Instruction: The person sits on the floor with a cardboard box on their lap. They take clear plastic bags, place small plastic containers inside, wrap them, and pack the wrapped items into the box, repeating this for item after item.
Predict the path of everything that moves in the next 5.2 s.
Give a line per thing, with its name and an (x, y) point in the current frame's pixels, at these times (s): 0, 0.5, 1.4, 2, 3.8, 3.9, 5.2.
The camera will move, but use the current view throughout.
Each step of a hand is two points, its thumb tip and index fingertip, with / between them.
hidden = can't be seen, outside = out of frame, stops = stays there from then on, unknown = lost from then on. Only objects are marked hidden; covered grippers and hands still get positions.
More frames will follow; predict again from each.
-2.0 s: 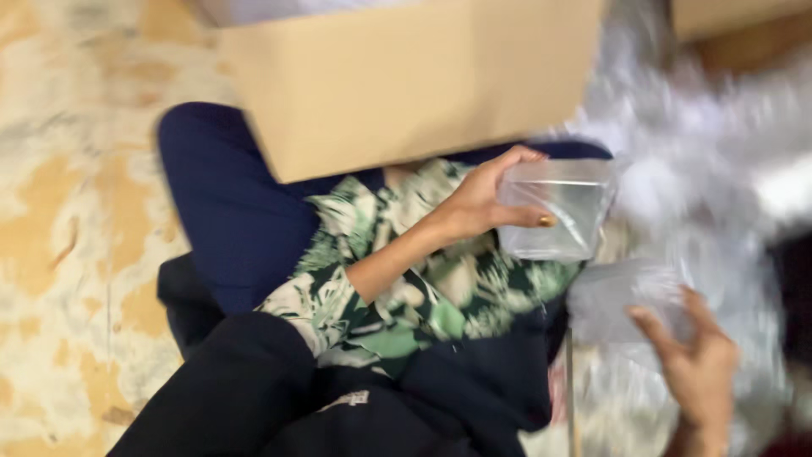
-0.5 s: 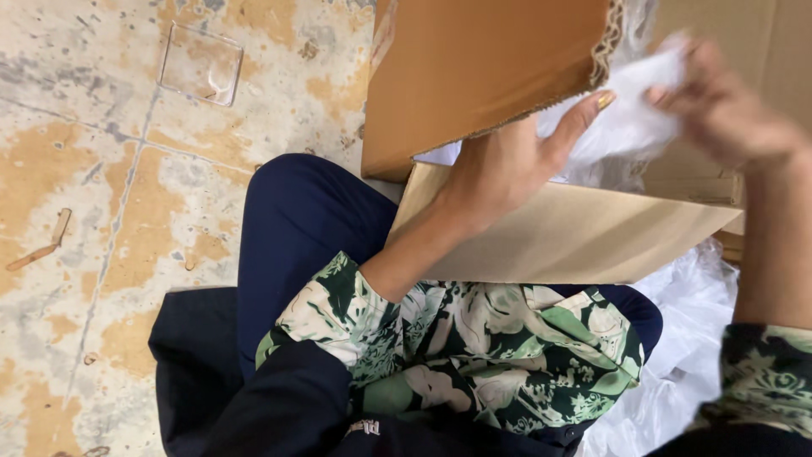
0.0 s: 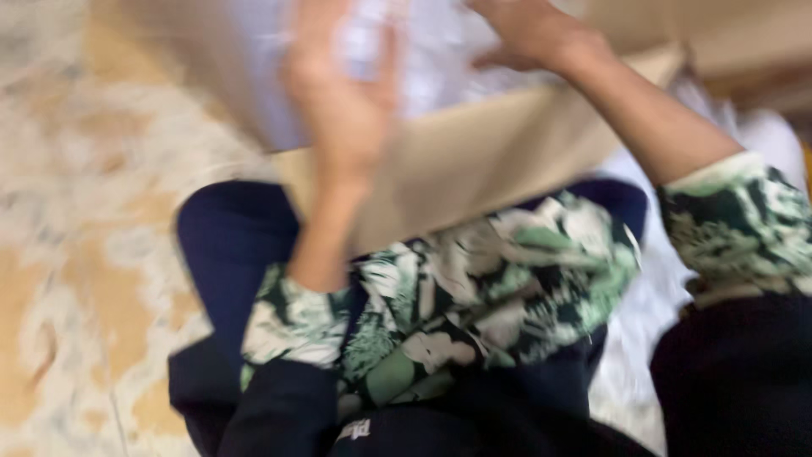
open cardboard box: (431, 102) (447, 159) (477, 124) (477, 124) (421, 106) (440, 110) (441, 130)
bagged clear plastic container: hidden (639, 356) (579, 347) (547, 293) hidden hidden hidden
bagged clear plastic container: hidden hidden (693, 327) (653, 242) hidden hidden hidden
left hand: (392, 22)/outside (456, 92)/(460, 66) (622, 374)/(635, 327) (590, 306)/(623, 251) (395, 106)/(400, 92) (395, 104)/(397, 90) (607, 378)/(625, 332)
right hand: (483, 63)/(484, 22) (638, 350)/(665, 326) (680, 338)/(751, 324) (688, 260)/(644, 205) unknown

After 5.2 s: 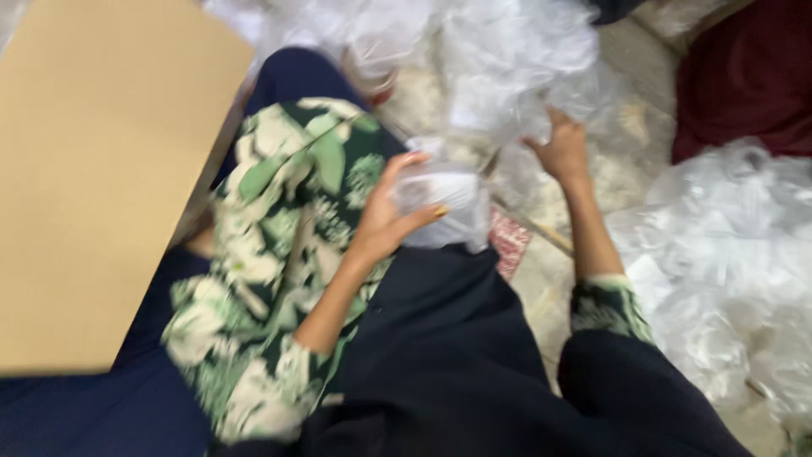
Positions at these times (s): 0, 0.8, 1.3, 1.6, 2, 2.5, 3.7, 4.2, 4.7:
open cardboard box: (101, 165) (101, 165) (101, 165) (101, 165) (101, 165) (101, 165) outside outside (28, 166)
bagged clear plastic container: (441, 206) (436, 260) (321, 282) (184, 273) (237, 220) outside hidden hidden hidden
bagged clear plastic container: (565, 108) (451, 180) (433, 201) (349, 251) stops
left hand: (441, 211)/(424, 159) (406, 246)/(417, 162) (316, 249)/(313, 172) (159, 268)/(147, 192) (197, 204)/(172, 154) outside outside outside (57, 221)/(49, 205)
right hand: (512, 138)/(539, 114) (451, 190)/(440, 151) (387, 200)/(371, 171) (347, 194)/(330, 168) (414, 6)/outside outside outside (101, 1)/outside (185, 134)/(176, 125)

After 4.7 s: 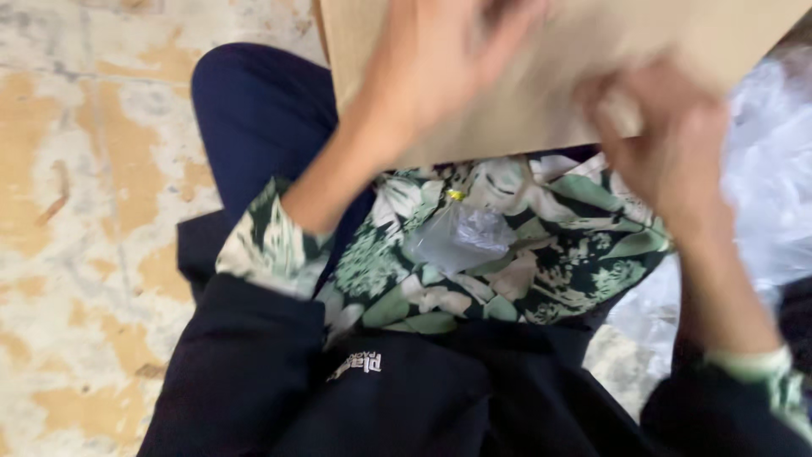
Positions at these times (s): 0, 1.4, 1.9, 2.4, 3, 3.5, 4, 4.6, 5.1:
bagged clear plastic container: (459, 237) (443, 171) (454, 184) (452, 196) (434, 221) (425, 213) (445, 185) (459, 165) (465, 159)
left hand: (515, 77)/(520, 55) (440, 202)/(444, 137) (451, 185)/(451, 159) (445, 180)/(472, 175) (445, 210)/(463, 206) (450, 216)/(453, 187) (472, 197)/(476, 179) (483, 169)/(493, 157) (484, 165)/(492, 152)
right hand: (595, 110)/(601, 97) (602, 218)/(608, 196) (446, 247)/(486, 190) (520, 212)/(516, 166) (447, 263)/(458, 208) (464, 242)/(478, 201) (483, 210)/(482, 180) (490, 187)/(493, 148) (496, 173)/(483, 146)

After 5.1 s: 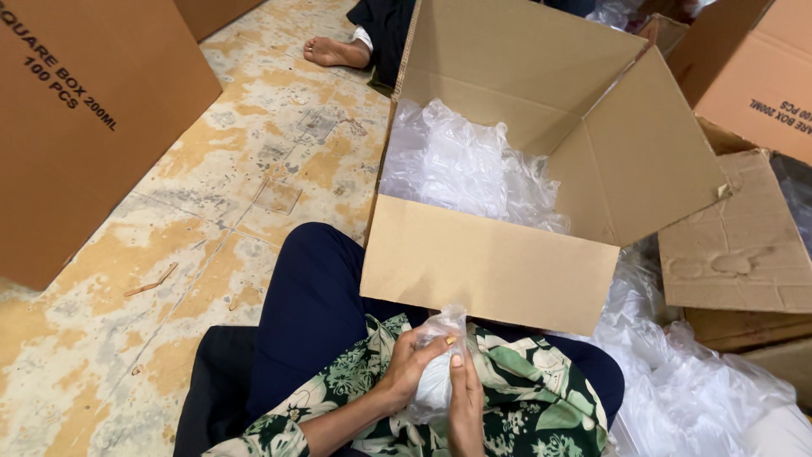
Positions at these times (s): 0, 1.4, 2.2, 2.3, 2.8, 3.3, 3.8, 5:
open cardboard box: (514, 165) (514, 165) (497, 188) (487, 189) (464, 186) (469, 187) (458, 193) (483, 182)
bagged clear plastic container: (440, 364) (461, 350) (587, 210) (588, 191) (552, 242) (542, 229) (540, 228) (497, 240)
left hand: (448, 341)/(456, 338) (465, 344)/(461, 324) (496, 248)/(488, 215) (492, 258)/(484, 235) (491, 261)/(485, 240) (493, 260)/(482, 245) (494, 263)/(485, 242) (498, 240)/(489, 202)
right hand: (459, 360)/(453, 344) (490, 342)/(480, 327) (579, 230)/(622, 203) (580, 206)/(624, 172) (536, 246)/(552, 214) (514, 235)/(527, 207) (518, 232)/(535, 202) (507, 245)/(501, 232)

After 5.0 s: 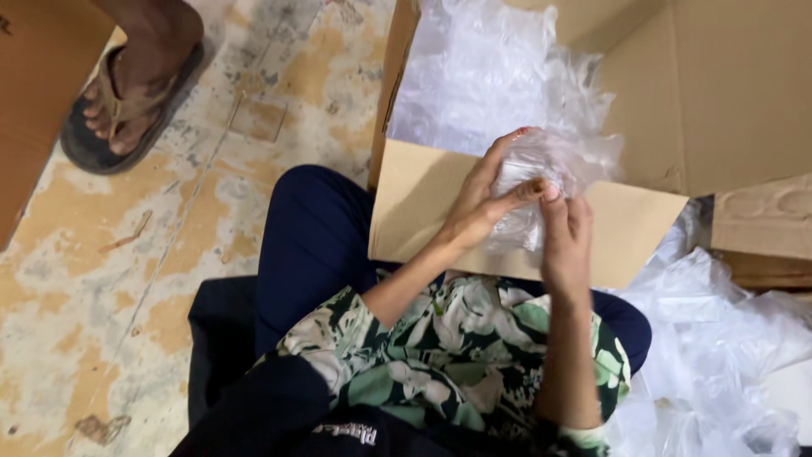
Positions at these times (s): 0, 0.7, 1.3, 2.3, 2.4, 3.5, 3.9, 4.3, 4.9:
bagged clear plastic container: (539, 184) (517, 250) (516, 268) (494, 302) (489, 296) (488, 301) (482, 312) (480, 304) (484, 300)
left hand: (544, 190)/(533, 130) (521, 227)/(524, 215) (509, 235)/(510, 229) (495, 268)/(499, 262) (482, 256)/(484, 260) (489, 287)/(491, 277) (492, 309)/(480, 272) (489, 302)/(486, 277) (488, 298)/(485, 275)
right hand: (552, 191)/(543, 170) (529, 244)/(530, 210) (527, 268)/(520, 244) (488, 307)/(528, 254) (484, 310)/(529, 254) (511, 300)/(504, 274) (507, 319)/(514, 278) (505, 323)/(510, 288) (507, 323)/(529, 286)

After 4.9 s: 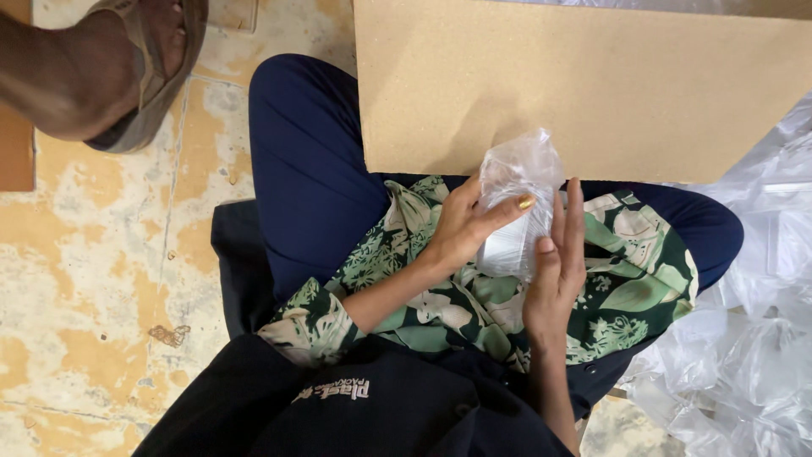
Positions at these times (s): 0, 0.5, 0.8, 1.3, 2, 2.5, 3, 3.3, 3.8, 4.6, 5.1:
open cardboard box: (565, 70) (565, 70) (565, 70) (565, 70) (565, 70) (565, 70) outside outside (524, 47) (557, 69) (557, 69)
bagged clear plastic container: (518, 207) (508, 200) (509, 208) (504, 199) (497, 204) (557, 156) outside outside hidden hidden hidden
bagged clear plastic container: hidden hidden hidden hidden hidden hidden hidden hidden hidden (783, 340) (659, 249)
left hand: (523, 204)/(521, 175) (512, 199)/(514, 175) (515, 201)/(516, 176) (509, 185)/(523, 183) (495, 179)/(526, 180) (525, 199)/(535, 134) (562, 50)/(571, 21) (567, 50)/(568, 28) (521, 50)/(533, 17) (680, 316)/(725, 238) (644, 244)/(668, 183)
right hand: (544, 234)/(576, 186) (527, 231)/(543, 190) (526, 234)/(538, 198) (536, 214)/(545, 164) (486, 242)/(495, 177) (570, 199)/(595, 142) outside outside (741, 163)/(769, 140) (762, 365)/outside (669, 320)/(738, 316)

